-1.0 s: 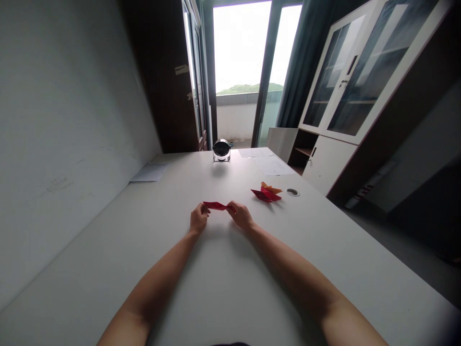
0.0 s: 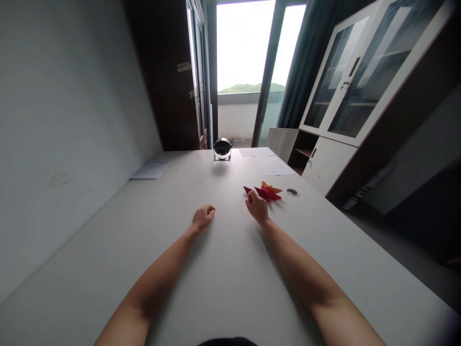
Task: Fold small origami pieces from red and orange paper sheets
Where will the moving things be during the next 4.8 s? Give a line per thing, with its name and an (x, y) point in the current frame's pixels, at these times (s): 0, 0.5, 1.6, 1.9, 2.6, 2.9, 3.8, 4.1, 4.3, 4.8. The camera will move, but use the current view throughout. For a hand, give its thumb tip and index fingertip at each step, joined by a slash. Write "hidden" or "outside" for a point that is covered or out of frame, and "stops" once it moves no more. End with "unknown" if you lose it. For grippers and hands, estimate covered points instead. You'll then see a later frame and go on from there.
left hand: (214, 211)/(216, 212) (208, 209)/(210, 209) (214, 217)/(213, 205) (214, 217)/(213, 206) (214, 220)/(214, 207) (213, 219)/(214, 208) (215, 223)/(215, 208) (215, 222)/(215, 208) (213, 221)/(214, 209) (210, 219)/(213, 210)
right hand: (249, 200)/(248, 198) (231, 210)/(228, 205) unknown

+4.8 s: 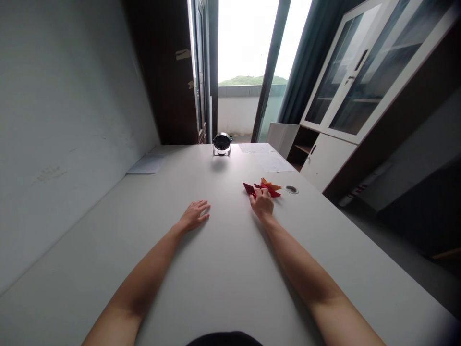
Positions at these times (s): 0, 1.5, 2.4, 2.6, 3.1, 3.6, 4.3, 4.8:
red origami paper: (249, 189) (216, 212) (211, 210) (209, 209) (211, 205) (216, 212) (215, 215) (225, 202)
left hand: (209, 215)/(211, 207) (211, 212)/(211, 210) (204, 201)/(206, 205) (198, 199)/(199, 202) (195, 198)/(195, 205) (214, 209)/(214, 210) (216, 207)/(219, 205) (225, 205)/(226, 204)
right hand: (253, 195)/(256, 189) (225, 209)/(223, 211) (224, 211)/(221, 213) (224, 211)/(222, 212) (229, 205)/(227, 206) (231, 201)/(228, 203) (231, 195)/(229, 196) (231, 191)/(229, 192)

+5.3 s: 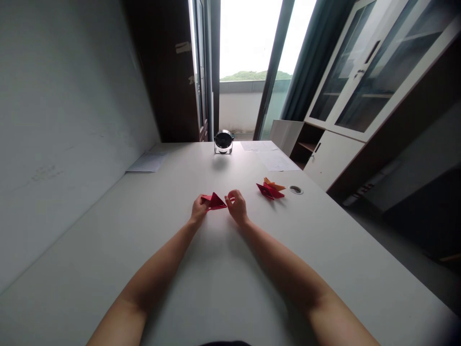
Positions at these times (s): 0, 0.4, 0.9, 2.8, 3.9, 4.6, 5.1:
right hand: (227, 197)/(227, 198) (215, 207)/(214, 204) (217, 204)/(219, 209) (222, 202)/(219, 201) (213, 210)/(214, 205) (225, 201)/(224, 204) unknown

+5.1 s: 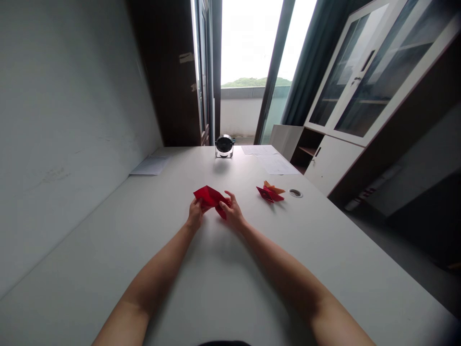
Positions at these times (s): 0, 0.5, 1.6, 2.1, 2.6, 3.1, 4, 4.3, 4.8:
red origami paper: (212, 199) (209, 198) (201, 196) (201, 198) (211, 202) (214, 205) (218, 210) (221, 205) (221, 204)
left hand: (204, 198)/(205, 196) (200, 198)/(200, 196) (193, 198)/(193, 196) (193, 194)/(199, 194) (204, 196)/(209, 197) (207, 199)/(209, 199) (205, 196)/(208, 202) (207, 200)/(206, 202) (215, 205)/(211, 199)

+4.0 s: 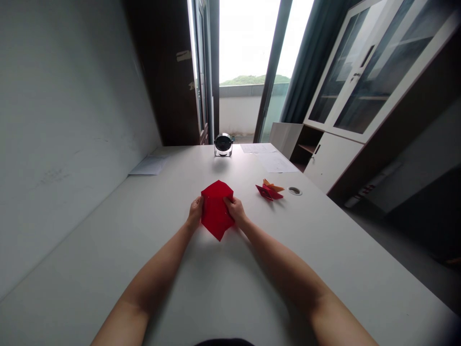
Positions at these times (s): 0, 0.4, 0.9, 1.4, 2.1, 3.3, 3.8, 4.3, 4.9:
red origami paper: (218, 209) (221, 204) (221, 203) (221, 204) (223, 202) (214, 200) stops
left hand: (204, 196)/(208, 201) (207, 199)/(206, 201) (215, 204)/(211, 198) (207, 199)/(206, 201) (208, 198)/(210, 199) (203, 196)/(208, 198) (201, 196)/(205, 198) unknown

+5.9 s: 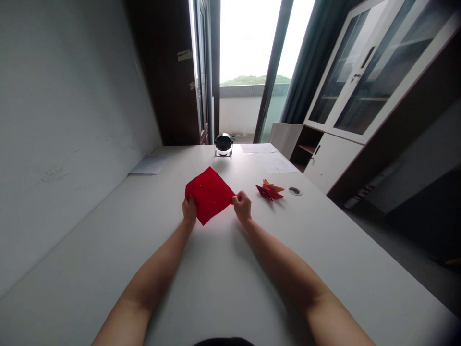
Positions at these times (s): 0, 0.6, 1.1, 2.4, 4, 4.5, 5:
red origami paper: (209, 196) (208, 198) (207, 197) (194, 204) (171, 195) stops
red origami paper: (265, 193) (265, 193) (265, 193) (265, 193) (231, 200) (220, 209) (214, 207)
left hand: (192, 194)/(197, 197) (195, 194)/(198, 197) (187, 193)/(190, 197) (212, 211)/(208, 204) (209, 206)/(214, 201) (216, 211)/(216, 211) (208, 200)/(208, 202)
right hand: (236, 198)/(237, 201) (229, 200)/(225, 200) (231, 200)/(226, 198) (230, 199)/(224, 198) (235, 201)/(232, 199) (223, 206)/(221, 208) (223, 209)/(221, 204)

